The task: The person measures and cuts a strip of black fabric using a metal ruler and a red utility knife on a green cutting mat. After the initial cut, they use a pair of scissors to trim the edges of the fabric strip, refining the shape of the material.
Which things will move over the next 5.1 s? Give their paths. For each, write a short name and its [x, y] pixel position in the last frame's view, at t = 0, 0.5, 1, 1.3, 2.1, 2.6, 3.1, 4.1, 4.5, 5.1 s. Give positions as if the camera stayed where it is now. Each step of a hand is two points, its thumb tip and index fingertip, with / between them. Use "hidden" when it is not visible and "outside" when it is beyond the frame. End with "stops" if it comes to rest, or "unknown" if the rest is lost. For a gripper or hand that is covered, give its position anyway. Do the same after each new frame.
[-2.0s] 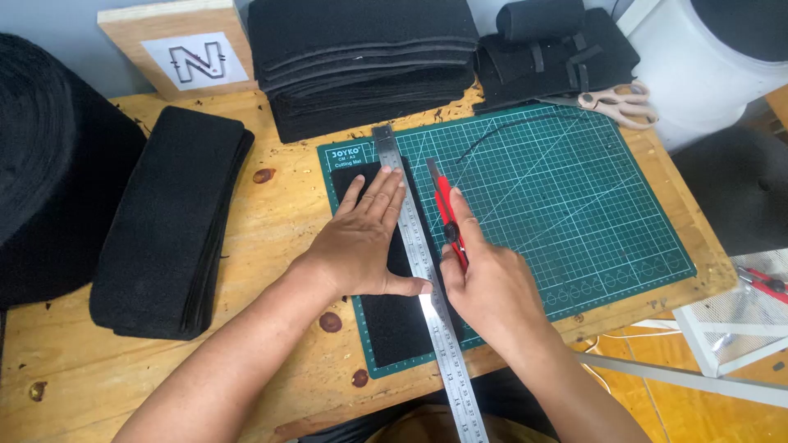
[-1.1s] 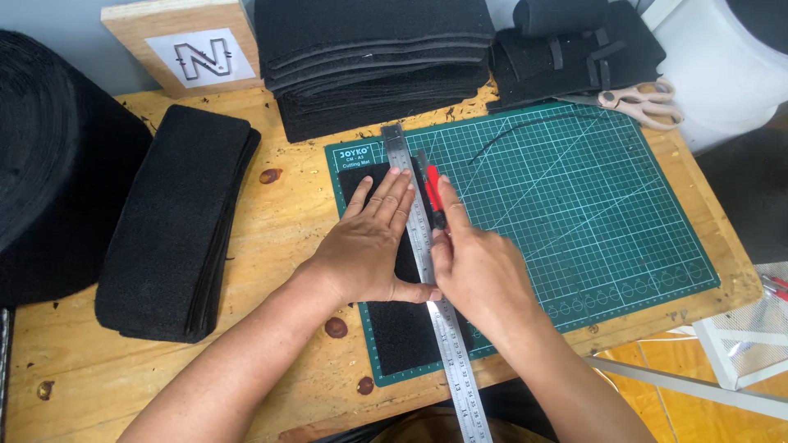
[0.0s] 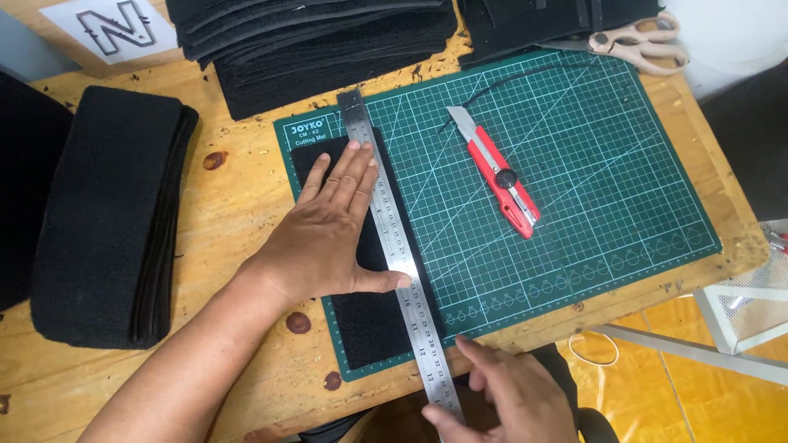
red utility knife: [496, 175] [496, 175] [496, 175] [496, 175] [496, 175] [496, 175] [496, 175] [496, 175] [491, 166] [430, 183]
right hand: [429, 416]/[461, 335] [423, 408]/[446, 354] [425, 405]/[447, 354] [426, 404]/[447, 355] [428, 400]/[445, 349] [425, 405]/[446, 350] [427, 405]/[447, 350] [457, 343]/[466, 299] [491, 199]/[521, 162] [433, 230]/[443, 146]

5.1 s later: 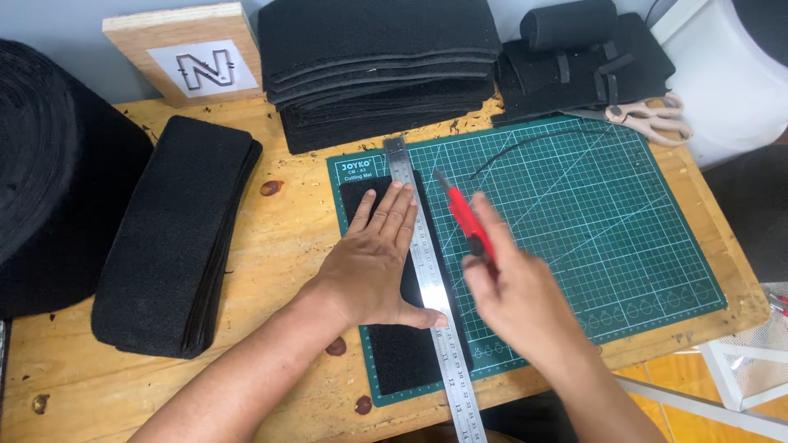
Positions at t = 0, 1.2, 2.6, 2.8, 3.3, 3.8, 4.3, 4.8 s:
red utility knife: [469, 225] [430, 213] [426, 212] [426, 211] [426, 211] [428, 213] [430, 225] [438, 227]
right hand: [470, 267]/[482, 193] [426, 245]/[431, 187] [424, 246]/[429, 192] [421, 247]/[431, 193] [422, 245]/[430, 194] [424, 252]/[428, 199] [426, 270]/[432, 212] [436, 269]/[445, 211]

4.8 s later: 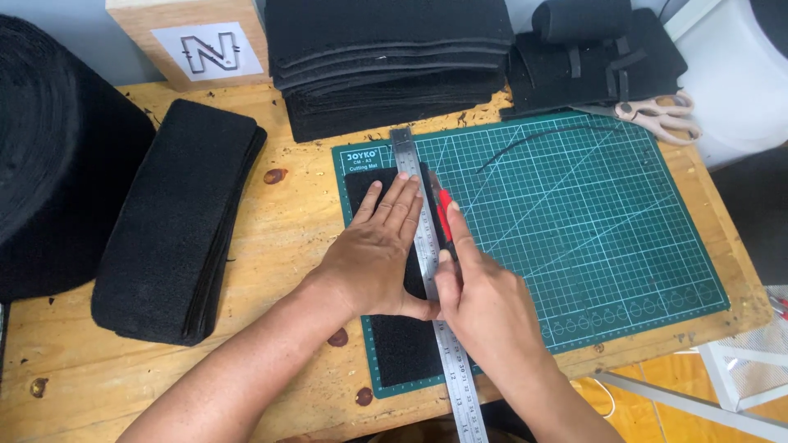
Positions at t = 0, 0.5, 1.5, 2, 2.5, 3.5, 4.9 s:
red utility knife: [446, 221] [436, 214] [445, 239] [449, 260] [456, 278] [476, 296] [457, 286]
right hand: [443, 264]/[454, 206] [434, 244]/[441, 192] [440, 287]/[446, 230] [442, 316]/[451, 251] [451, 336]/[456, 271] [471, 350]/[482, 277] [455, 344]/[459, 273]

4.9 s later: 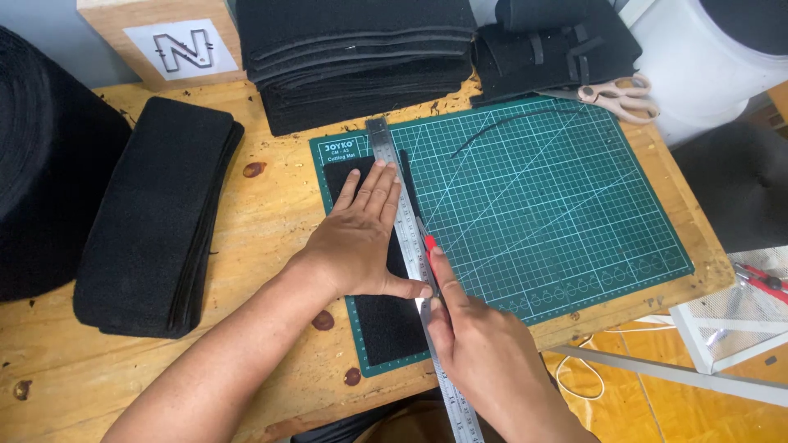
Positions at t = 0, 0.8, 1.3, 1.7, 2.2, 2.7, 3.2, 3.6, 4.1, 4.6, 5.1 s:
red utility knife: [435, 261] [451, 310] [465, 345] [487, 332] [454, 336] [456, 335] [465, 331] [477, 335] [488, 334] [464, 327] [463, 327]
left hand: [427, 297]/[400, 180] [428, 298]/[400, 178] [427, 296]/[401, 179] [428, 297]/[402, 180] [424, 297]/[398, 181] [425, 298]/[407, 220] [443, 325]/[410, 236] [439, 325]/[412, 236] [445, 339]/[412, 237] [446, 350]/[414, 235] [448, 352]/[414, 236]
right hand: [435, 316]/[436, 249] [453, 368]/[457, 301] [474, 404]/[473, 340] [482, 377]/[487, 321] [453, 379]/[456, 330] [455, 381]/[456, 339] [460, 378]/[466, 336] [471, 379]/[467, 339] [491, 377]/[497, 315] [464, 373]/[473, 309] [464, 373]/[469, 309]

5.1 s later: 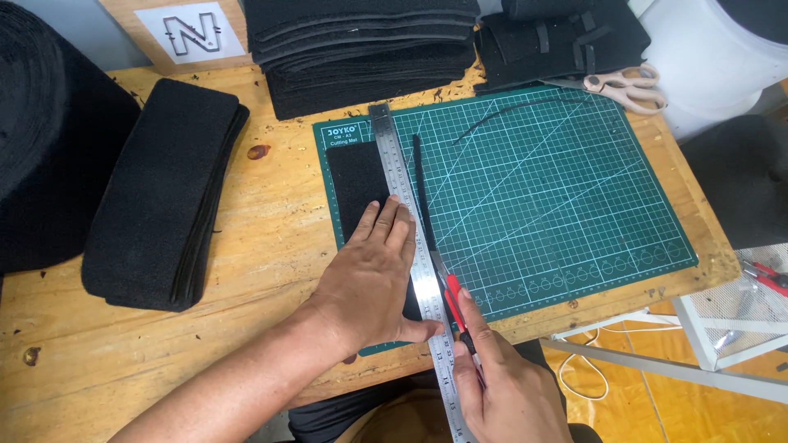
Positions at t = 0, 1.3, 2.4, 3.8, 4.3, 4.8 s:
red utility knife: [459, 310] [455, 330] [485, 366] [467, 372] [480, 391] [461, 322]
right hand: [459, 355]/[466, 292] [453, 379]/[457, 318] [481, 413]/[497, 340] [469, 421]/[467, 365] [489, 437]/[493, 373] [458, 367]/[465, 302]

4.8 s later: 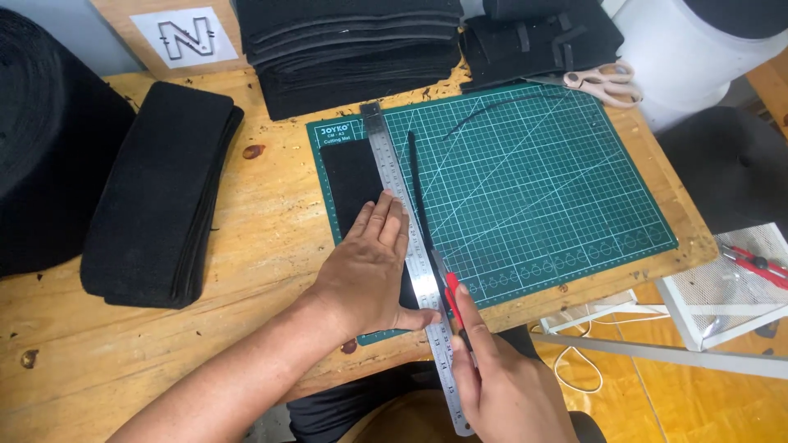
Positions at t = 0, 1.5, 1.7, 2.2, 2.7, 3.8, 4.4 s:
red utility knife: [457, 305] [477, 371] [511, 351] [566, 158] [595, 129] stops
metal ruler: [416, 258] [419, 257] [419, 259] [418, 260] [419, 257] [490, 205] [506, 187]
rectangular black fabric piece: [374, 236] [374, 236] [374, 236] [374, 236] [374, 236] [374, 236] [377, 221]
thin black fabric offcut: [422, 221] [422, 221] [422, 221] [422, 221] [422, 221] [504, 163] [509, 168]
left hand: [441, 323]/[407, 213] [440, 321]/[408, 212] [441, 320]/[410, 212] [436, 296]/[408, 209] [394, 214]/[333, 161] [374, 198]/[326, 148] [364, 160]/[342, 134]
right hand: [456, 350]/[461, 287] [487, 414]/[487, 356] [516, 394]/[523, 329] [570, 188]/[570, 149] [472, 226]/[483, 176] [484, 213]/[463, 189] [390, 172]/[409, 108]

